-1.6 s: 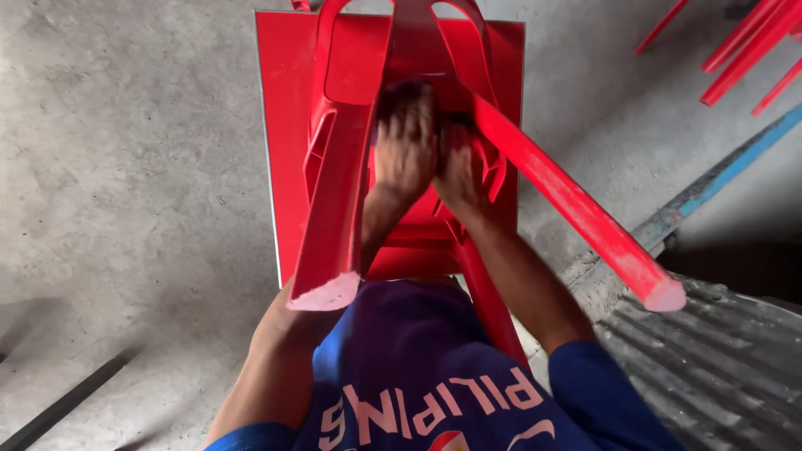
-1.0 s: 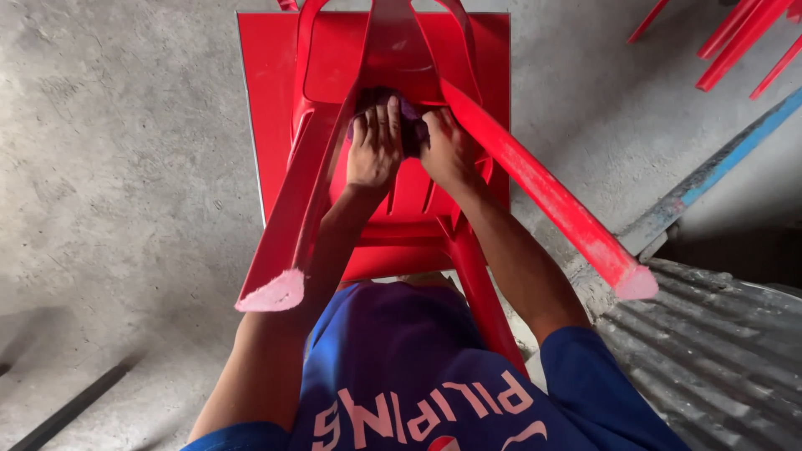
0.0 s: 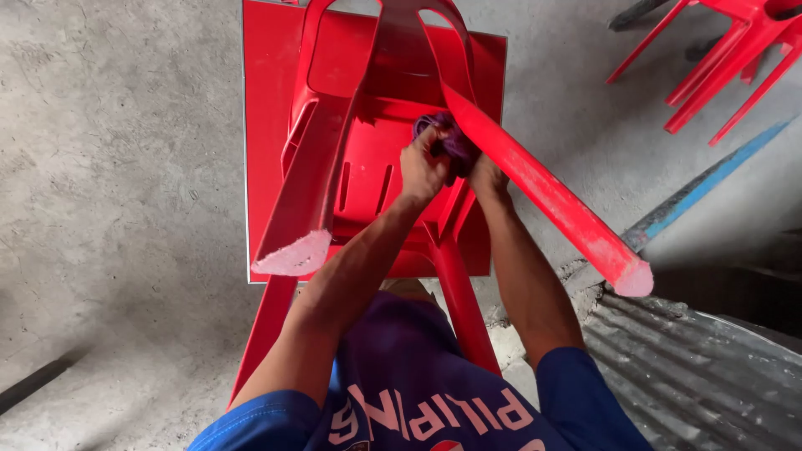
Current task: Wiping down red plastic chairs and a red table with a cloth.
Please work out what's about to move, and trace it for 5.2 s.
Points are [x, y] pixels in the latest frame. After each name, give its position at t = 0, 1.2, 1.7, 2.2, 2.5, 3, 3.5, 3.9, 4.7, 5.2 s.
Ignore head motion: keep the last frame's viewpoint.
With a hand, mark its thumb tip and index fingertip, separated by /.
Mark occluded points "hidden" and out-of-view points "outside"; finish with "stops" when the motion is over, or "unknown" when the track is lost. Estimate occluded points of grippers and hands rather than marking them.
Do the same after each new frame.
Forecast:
red plastic chair: [382, 165] [385, 169] [386, 183] [386, 195] [385, 192] [400, 187] [390, 174] [396, 155] stops
purple cloth: [445, 138] [474, 149] [455, 147] [370, 181] [363, 175] [324, 153] [328, 139] [325, 141] [326, 157] [319, 188]
left hand: [441, 155]/[444, 133] [476, 181]/[493, 151] [455, 174]/[470, 151] [376, 198]/[355, 167] [327, 189]/[309, 170] [319, 167]/[311, 144] [310, 186]/[302, 165] [327, 189]/[319, 158] [337, 188]/[325, 169] [322, 232]/[307, 222]
right hand: [491, 130]/[478, 131] [463, 146]/[459, 141] [465, 149]/[459, 143] [406, 198]/[413, 179] [379, 179]/[390, 169] [351, 168]/[355, 150] [322, 163]/[318, 125] [321, 161]/[326, 113] [335, 162]/[324, 145] [325, 195]/[325, 184]

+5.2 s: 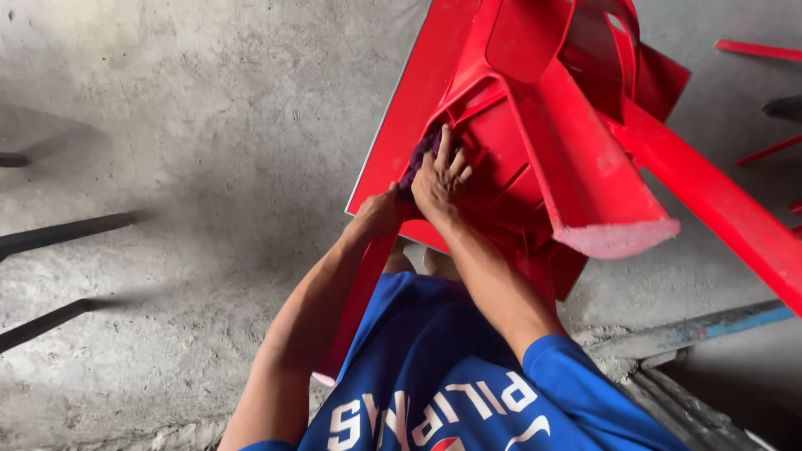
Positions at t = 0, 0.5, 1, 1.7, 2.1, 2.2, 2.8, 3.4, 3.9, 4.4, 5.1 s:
red plastic chair: [514, 157] [512, 161] [513, 152] [505, 149] [505, 148] [507, 147] [511, 150] [524, 156] stops
purple cloth: [422, 160] [432, 140] [402, 174] hidden hidden hidden [431, 206] [516, 227] [574, 146] [559, 152] [509, 119]
left hand: [406, 203]/[394, 187] [405, 182]/[400, 159] [400, 176]/[394, 166] [425, 131]/[417, 88] [429, 134]/[431, 97] [434, 136]/[438, 98] [467, 151]/[471, 113] [435, 104]/[439, 58] [408, 114]/[406, 66] [387, 97]/[380, 44] [321, 119]/[302, 66]
right hand: [425, 169]/[429, 159] [432, 153]/[435, 142] [405, 185]/[410, 181] [430, 211]/[432, 201] [428, 214]/[429, 200] [430, 215]/[431, 199] [439, 218]/[435, 201] [512, 221]/[525, 217] [542, 170]/[575, 165] [535, 154]/[557, 155] [472, 136]/[491, 125]

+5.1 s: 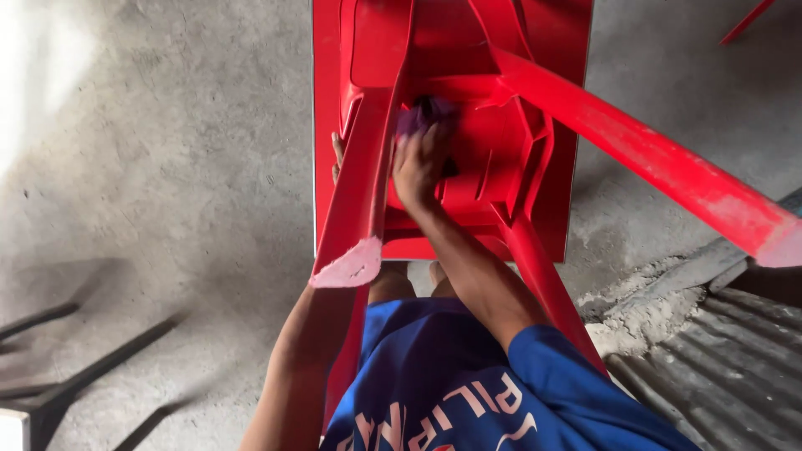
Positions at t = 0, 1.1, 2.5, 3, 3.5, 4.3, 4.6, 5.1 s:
red plastic chair: [445, 148] [450, 158] [459, 156] [455, 153] [454, 152] [448, 155] [450, 159] [455, 164]
purple cloth: [426, 120] [417, 198] [502, 141] [530, 184] [485, 114] [482, 122] [488, 191] [501, 172]
left hand: [243, 198]/[206, 163] [393, 191]/[378, 172] [459, 152]/[470, 98] [455, 152]/[465, 97] [457, 151]/[465, 93] [462, 151]/[463, 103] [457, 156]/[464, 104] [465, 165]/[471, 106]
right hand: [399, 149]/[412, 133] [399, 200]/[391, 182] [511, 151]/[518, 119] [501, 149]/[508, 128] [483, 124]/[488, 108] [476, 138]/[486, 123] [483, 202]/[493, 196] [497, 179]/[523, 163]

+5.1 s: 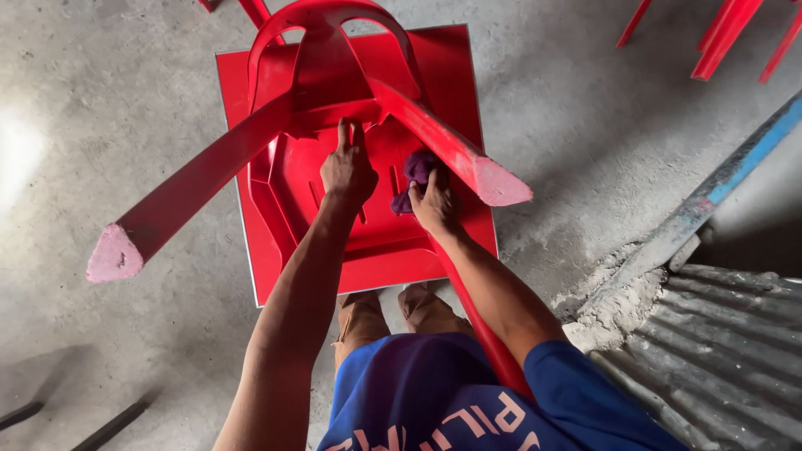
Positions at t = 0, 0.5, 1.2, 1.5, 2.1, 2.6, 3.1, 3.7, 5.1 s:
red plastic chair: [351, 173] [354, 167] [352, 167] [348, 166] [363, 165] [338, 166] [373, 38] outside [336, 94]
purple cloth: [416, 178] [419, 210] [400, 220] [397, 224] [352, 276] [455, 215] [456, 165] outside [359, 55]
left hand: [361, 172]/[352, 119] [358, 168]/[350, 116] [359, 166]/[348, 112] [354, 160]/[356, 112] [368, 163]/[370, 113] [422, 115]/[380, 67] outside outside [247, 87]/[199, 43]
right hand: [414, 184]/[435, 166] [419, 213]/[434, 203] [413, 232]/[417, 210] [403, 227]/[402, 220] [341, 248]/[337, 240] [446, 214]/[457, 183] [502, 73]/[502, 61] [424, 44]/outside [376, 83]/[355, 10]

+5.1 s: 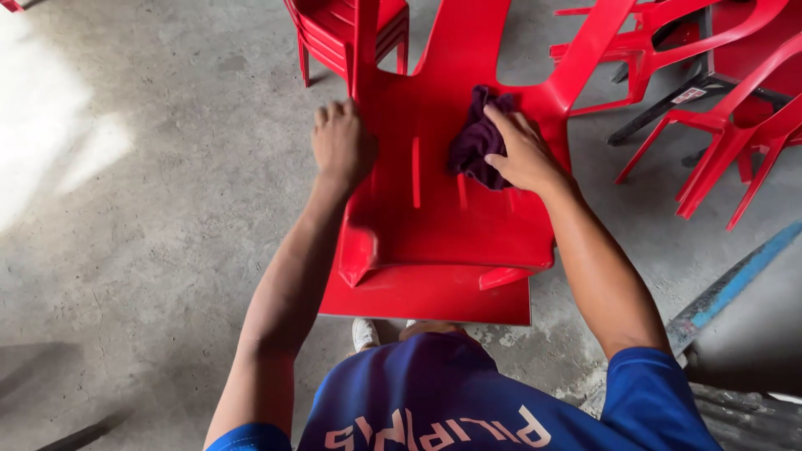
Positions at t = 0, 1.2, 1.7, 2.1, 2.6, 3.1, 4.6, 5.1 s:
red plastic chair: [451, 163] [451, 161] [439, 136] [441, 137] [448, 134] [451, 142] [133, 248] [0, 238]
purple cloth: [482, 140] [450, 107] outside [380, 8] [438, 67] hidden hidden hidden
left hand: [387, 144]/[366, 107] [367, 59]/[340, 26] [374, 69]/[328, 23] [370, 92]/[318, 25] [370, 91]/[320, 28] [371, 93]/[316, 39] outside outside
right hand: [488, 161]/[490, 112] [405, 124]/[411, 90] outside unknown

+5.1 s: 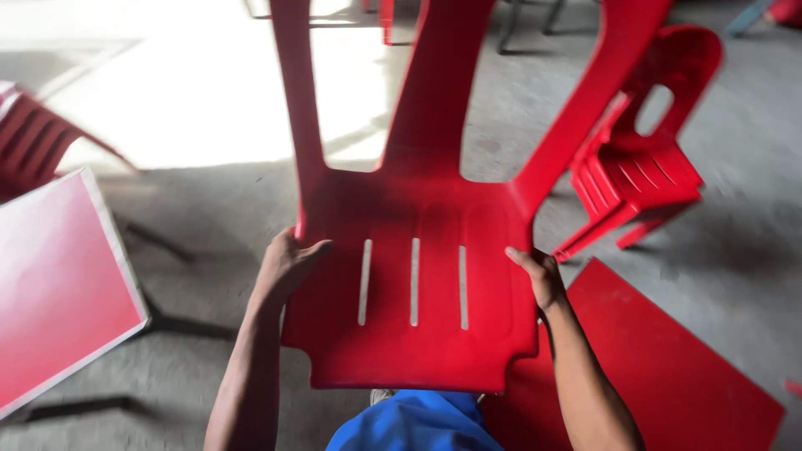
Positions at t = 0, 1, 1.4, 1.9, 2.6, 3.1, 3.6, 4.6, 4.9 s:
red plastic chair: [416, 244] [702, 99] [722, 105] [699, 111] [665, 135] [658, 137] [694, 115] [686, 110] [686, 110]
purple cloth: hidden hidden hidden hidden [739, 124] [744, 133] [749, 120] [761, 90] outside
left hand: [328, 243]/[318, 235] [630, 68]/[622, 67] [640, 109]/[620, 104] [648, 123]/[628, 128] [617, 152]/[603, 155] [602, 150]/[593, 157] [653, 126]/[645, 132] [756, 80]/[763, 75] outside
right hand: [516, 251]/[507, 245] outside outside [767, 97]/[787, 113] [719, 122]/[737, 129] [722, 122]/[733, 125] [749, 121]/[767, 142] [774, 95]/[764, 101] outside

